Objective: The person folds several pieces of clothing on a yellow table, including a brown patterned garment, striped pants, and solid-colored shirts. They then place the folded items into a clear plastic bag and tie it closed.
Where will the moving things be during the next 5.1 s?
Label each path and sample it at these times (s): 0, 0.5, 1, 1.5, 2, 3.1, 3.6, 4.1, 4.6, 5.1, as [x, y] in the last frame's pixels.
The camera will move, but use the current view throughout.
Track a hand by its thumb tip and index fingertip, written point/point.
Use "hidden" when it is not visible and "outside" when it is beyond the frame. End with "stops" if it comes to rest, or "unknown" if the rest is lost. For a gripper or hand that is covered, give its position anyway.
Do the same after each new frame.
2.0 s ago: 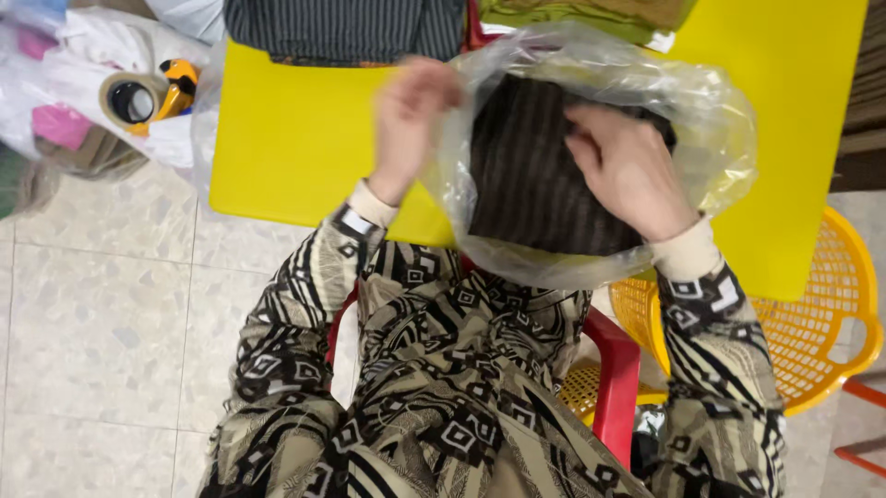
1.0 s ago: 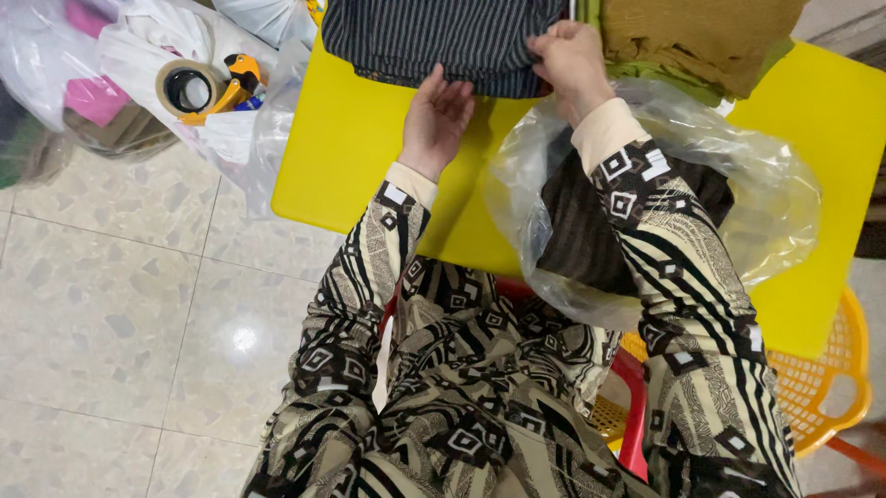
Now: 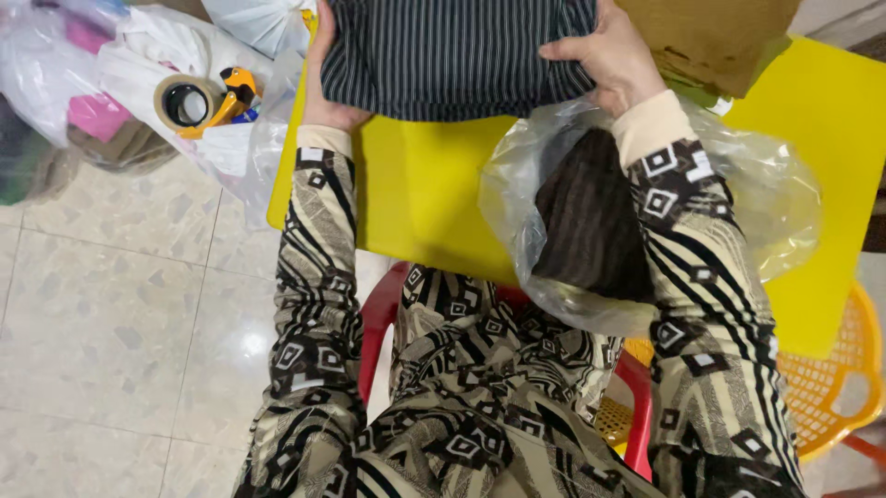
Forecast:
clear plastic bag: [644, 214] [644, 214] [644, 214] [657, 209] [662, 215] [646, 196] [660, 201] [667, 195] [683, 211] [683, 211]
charcoal striped pants: [460, 55] [700, 233] [671, 199] [672, 202] [662, 201] [669, 211] [662, 206] [656, 206] [662, 222] [662, 222]
navy striped pants: [454, 64] [454, 64] [454, 64] [454, 64] [454, 64] [454, 64] [454, 64] [454, 64] [454, 64] [426, 33]
left hand: [325, 17]/[362, 7] [577, 236]/[566, 151] [581, 209]/[567, 140] [523, 232]/[535, 200] [497, 273]/[505, 270] [614, 157]/[648, 125] [613, 262]/[716, 198] [622, 255]/[702, 186] [560, 170]/[576, 147] [424, 106]/[422, 93]
right hand: [551, 53]/outside [737, 280]/[775, 224] [713, 228]/[770, 183] [586, 289]/[587, 199] [563, 255]/[587, 198] [685, 192]/[753, 153] [853, 194]/[850, 190] [853, 166]/outside [668, 206]/[670, 184] [492, 102]/[493, 79]

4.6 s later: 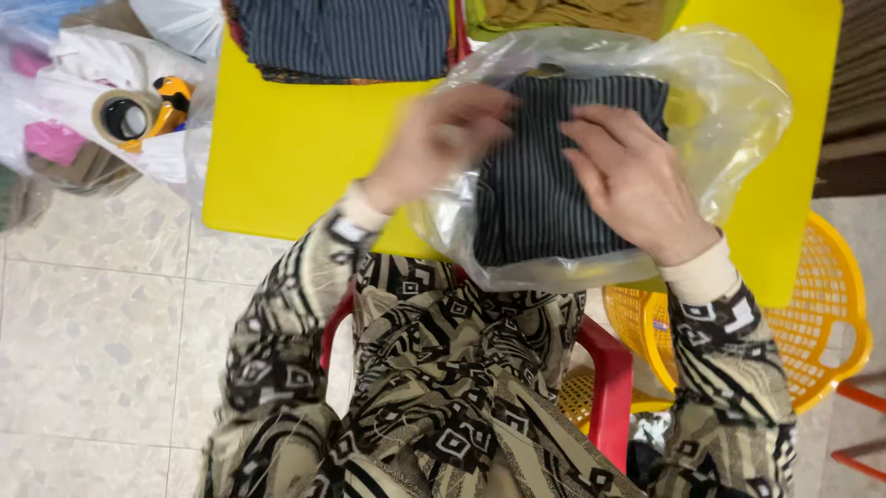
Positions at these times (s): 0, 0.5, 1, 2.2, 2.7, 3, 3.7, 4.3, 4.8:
clear plastic bag: [595, 155] [595, 155] [595, 155] [595, 155] [595, 155] [595, 155] [588, 169] [601, 174] [593, 176]
navy striped pants: [343, 36] [343, 10] outside [469, 54] [616, 206] [604, 171] [595, 175] [595, 181] [605, 168]
left hand: [474, 132]/[488, 108] [362, 87]/[361, 76] [367, 23]/[385, 32] [327, 1]/outside [541, 172]/[523, 67] [490, 149]/[509, 43] [458, 115]/[454, 76] [480, 148]/[481, 132] [487, 292]/[503, 292]
right hand: [569, 154]/[568, 132] [423, 77]/[420, 53] [402, 60]/[427, 61] [602, 76]/outside [689, 221]/[702, 175] [673, 180]/[694, 132] [508, 193]/[500, 131] [490, 187]/[487, 130] [514, 255]/[495, 191]

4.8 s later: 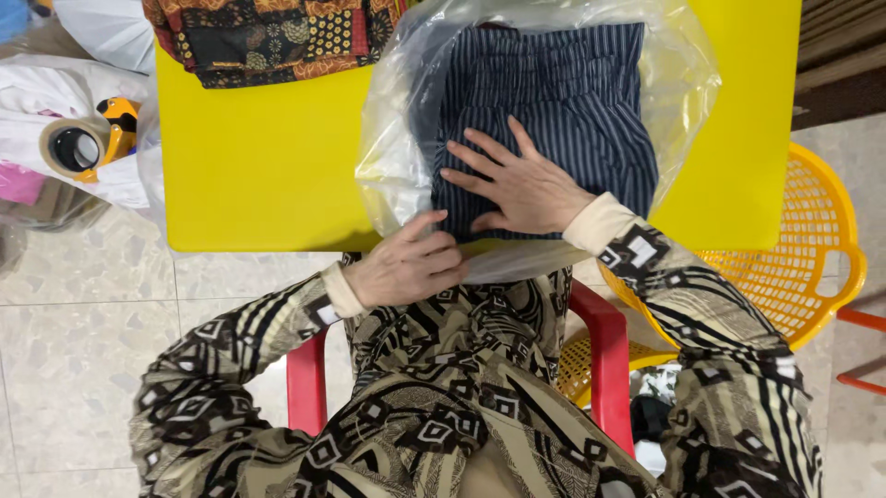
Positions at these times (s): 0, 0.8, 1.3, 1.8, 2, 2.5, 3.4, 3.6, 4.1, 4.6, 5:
clear plastic bag: [537, 141] [512, 134] [492, 123] stops
navy striped pants: [543, 131] [530, 132] [516, 131] [495, 134] [495, 134] [495, 134] [495, 134] [495, 134] [495, 134] hidden hidden
patchwork patterned garment: [270, 37] [270, 37] [270, 37] [270, 37] outside outside [263, 17] [298, 8] [531, 201] [503, 97] [495, 123]
left hand: [450, 273]/[464, 271] [531, 232]/[592, 147] [525, 198]/[572, 108] [331, 39]/outside [195, 18]/[151, 4] outside/[205, 13] [150, 32]/outside [126, 16]/outside [391, 195]/[414, 106] [406, 96]/[406, 45] [400, 148]/[412, 60]
right hand: [473, 232]/[445, 171] [652, 148]/[702, 91] [656, 149]/[700, 83] [449, 142]/[433, 90] [419, 14]/[416, 9] outside outside outside [648, 169]/[636, 117] [608, 68]/[615, 37] [633, 84]/[635, 40]

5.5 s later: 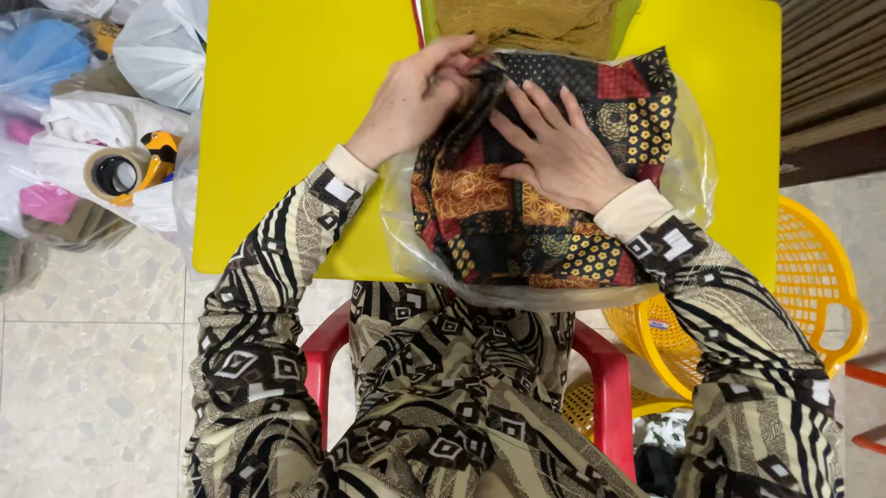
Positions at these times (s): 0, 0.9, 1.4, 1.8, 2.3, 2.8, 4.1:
clear plastic bag: [547, 180] [554, 173] [547, 167] [535, 165] [542, 161] [538, 191] [545, 183]
patchwork patterned garment: [540, 169] [555, 187] [564, 174] [553, 172] [555, 179] [546, 183] [540, 199]
left hand: [458, 89]/[468, 34] [412, 54]/[404, 64] [558, 175]/[586, 118] [550, 228]/[633, 134] [568, 220]/[626, 131] [613, 261]/[623, 157] [464, 194]/[498, 95]
right hand: [502, 175]/[497, 106] [481, 202]/[454, 159] [663, 103]/[663, 72] [676, 82]/[685, 75] [712, 149]/[783, 90] [709, 257]/[764, 210] [514, 195]/[502, 127]

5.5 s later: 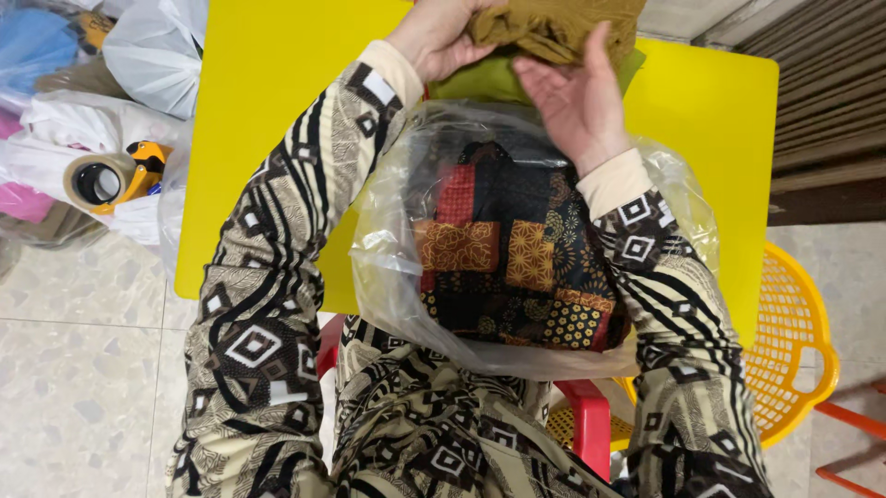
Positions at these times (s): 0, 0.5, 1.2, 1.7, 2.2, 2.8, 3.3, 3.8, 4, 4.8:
mustard brown shirt: [556, 28] [527, 48] [596, 209] [539, 206] [523, 206] [600, 149] stops
olive green shirt: [491, 80] [491, 80] [491, 80] [491, 80] [491, 80] [491, 80] [530, 44] [542, 42] [571, 24] [535, 27]
left hand: outside [467, 13]/[469, 13] [502, 234]/[517, 127] [448, 206]/[449, 136] [487, 215]/[499, 137] [472, 169]/[473, 132] [445, 71]/[418, 51] [468, 31]/outside outside [460, 10]/outside
right hand: [609, 29]/[552, 38] [620, 3]/[609, 1] [678, 246]/[754, 164] [615, 209]/[676, 161] [528, 209]/[541, 144] [550, 220]/[550, 165] [608, 108]/[626, 121] [603, 89]/[587, 100] [575, 37]/[508, 75] [627, 11]/outside

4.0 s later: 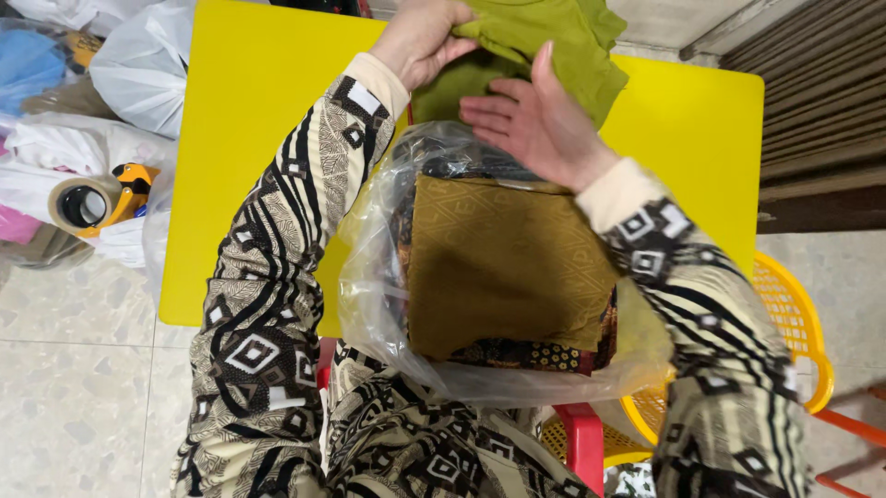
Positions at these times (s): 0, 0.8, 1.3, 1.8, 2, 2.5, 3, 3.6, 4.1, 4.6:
clear plastic bag: [509, 263] [509, 263] [509, 263] [509, 263] [509, 263] [509, 263] [509, 263] [516, 205] [509, 208] [509, 208]
olive green shirt: [547, 39] [513, 41] [542, 210] [513, 208] [512, 207] [510, 211] [504, 219] stops
left hand: [472, 11]/[476, 1] [442, 27]/[445, 15] [465, 219]/[475, 142] [439, 197]/[431, 124] [438, 198]/[438, 112] [497, 219]/[506, 147] [489, 242]/[494, 162] [410, 72]/[415, 62] [521, 230]/[532, 166] [523, 278]/[562, 198]
right hand: [550, 49]/[490, 87] [598, 25]/outside [633, 248]/[705, 191] [597, 258]/[657, 200] [535, 231]/[553, 174] [485, 233]/[490, 173] [478, 237]/[483, 183] [486, 262]/[473, 201] [559, 177]/[556, 156] [612, 156]/[630, 113]

